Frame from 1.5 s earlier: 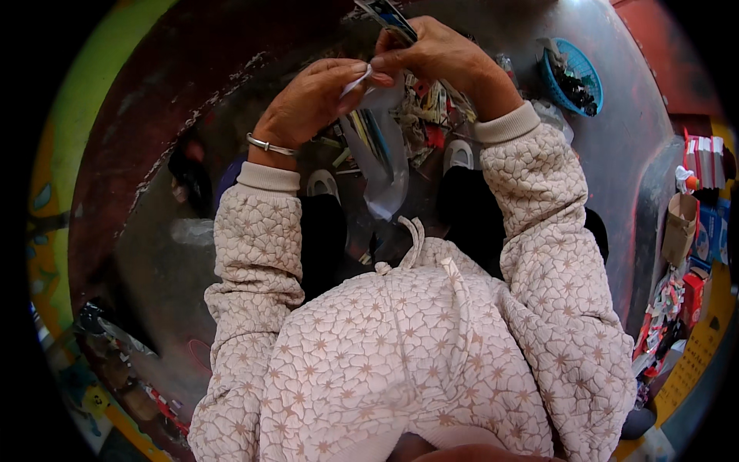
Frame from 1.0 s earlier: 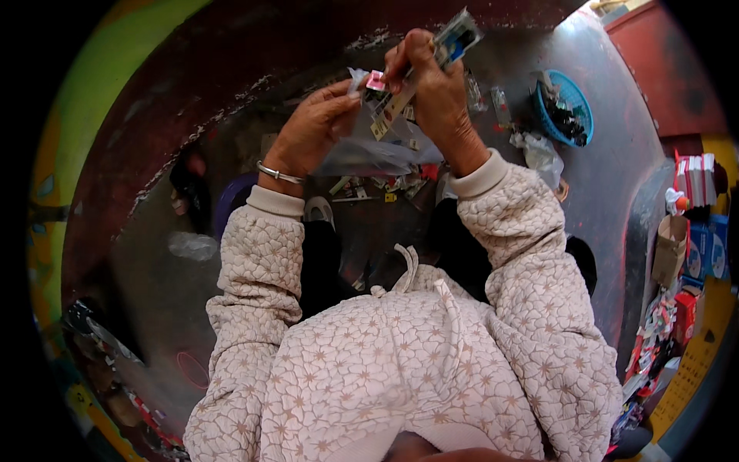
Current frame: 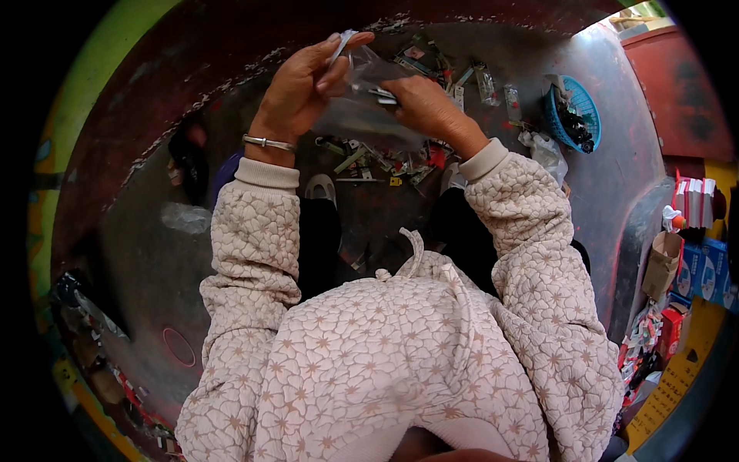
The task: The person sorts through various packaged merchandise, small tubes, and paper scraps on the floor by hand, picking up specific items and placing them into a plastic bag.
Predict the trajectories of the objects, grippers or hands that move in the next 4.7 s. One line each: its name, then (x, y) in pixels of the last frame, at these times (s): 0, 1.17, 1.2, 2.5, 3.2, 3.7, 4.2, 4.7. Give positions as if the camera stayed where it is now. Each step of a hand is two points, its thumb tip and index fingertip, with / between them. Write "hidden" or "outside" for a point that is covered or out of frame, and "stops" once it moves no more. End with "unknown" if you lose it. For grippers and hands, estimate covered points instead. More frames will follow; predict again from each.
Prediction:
translucent plastic bag: (364, 104) (379, 104) (383, 107) (427, 146) (421, 125) (446, 128) (413, 142) (425, 155)
bunch of slim packaged items: (381, 96) (412, 69) (413, 68) (437, 149) (430, 129) (421, 141) (412, 152) (431, 155)
left hand: (335, 37)/(371, 38) (354, 68)/(367, 52) (359, 73)/(372, 57) (382, 131)/(395, 102) (396, 127)/(416, 79) (423, 164)/(447, 122) (421, 148)/(432, 146) (425, 134)/(429, 142)
right hand: (390, 103)/(386, 94) (440, 105)/(429, 100) (440, 100)/(431, 99) (466, 114)/(460, 106) (475, 145)/(469, 116) (444, 135)/(440, 132) (434, 149)/(435, 146) (429, 168)/(412, 116)

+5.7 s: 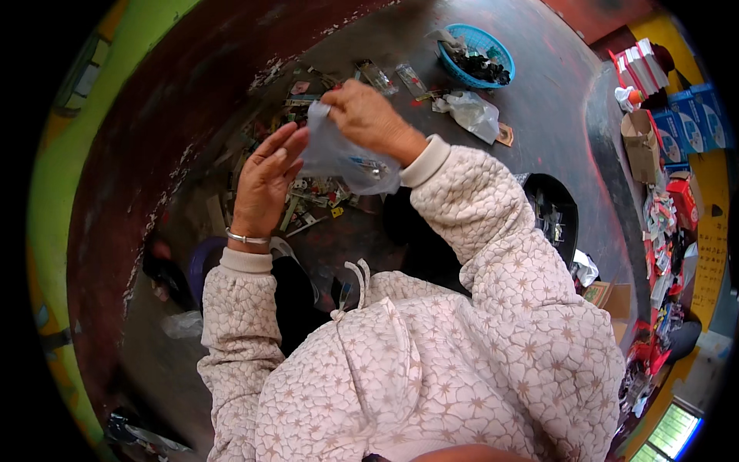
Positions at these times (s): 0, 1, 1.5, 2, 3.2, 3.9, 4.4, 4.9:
translucent plastic bag: (346, 156) (465, 163) (459, 165) (456, 147) stops
bunch of slim packaged items: (369, 166) (449, 174) (448, 177) (436, 171) hidden hidden hidden hidden
clear flat packet with yellow end: (412, 81) (412, 81) (412, 81) (412, 81) (410, 114) (417, 124) stops
long white package: (361, 111) (361, 111) (361, 111) (361, 111) (361, 111) (361, 111) (354, 108) (330, 147)
left hand: (283, 150)/(293, 126) (293, 185)/(302, 176) (290, 202)/(298, 196) (292, 200)/(299, 197) (292, 205)/(299, 205) (292, 210)/(298, 209) stops
right hand: (329, 108)/(324, 101) (482, 137)/(481, 138) (481, 143)/(479, 141) (416, 118)/(420, 107) (405, 141)/(406, 133) (337, 163)/(332, 141) (359, 137)/(361, 121) (342, 172)/(329, 161)

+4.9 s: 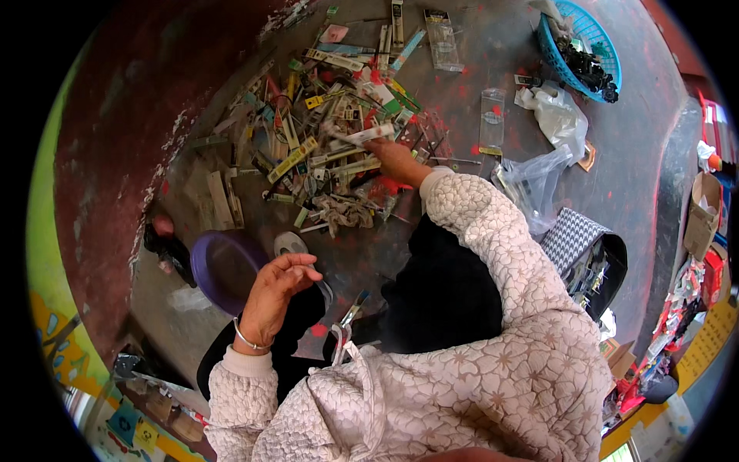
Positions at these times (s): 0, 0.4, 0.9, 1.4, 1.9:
long white package: (367, 135) (352, 145) (346, 146) (346, 146) hidden
green and white packet: (379, 92) (379, 92) (379, 92) (377, 109) (379, 96)
left hand: (302, 269)/(311, 260) (301, 268)/(310, 261) (297, 275)/(308, 265) (298, 291)/(315, 280) (301, 282)/(317, 273)
right hand: (379, 161)/(364, 144) (375, 155)/(369, 142) (391, 165)/(377, 153) (355, 99)/(347, 90) (390, 161)/(388, 156)

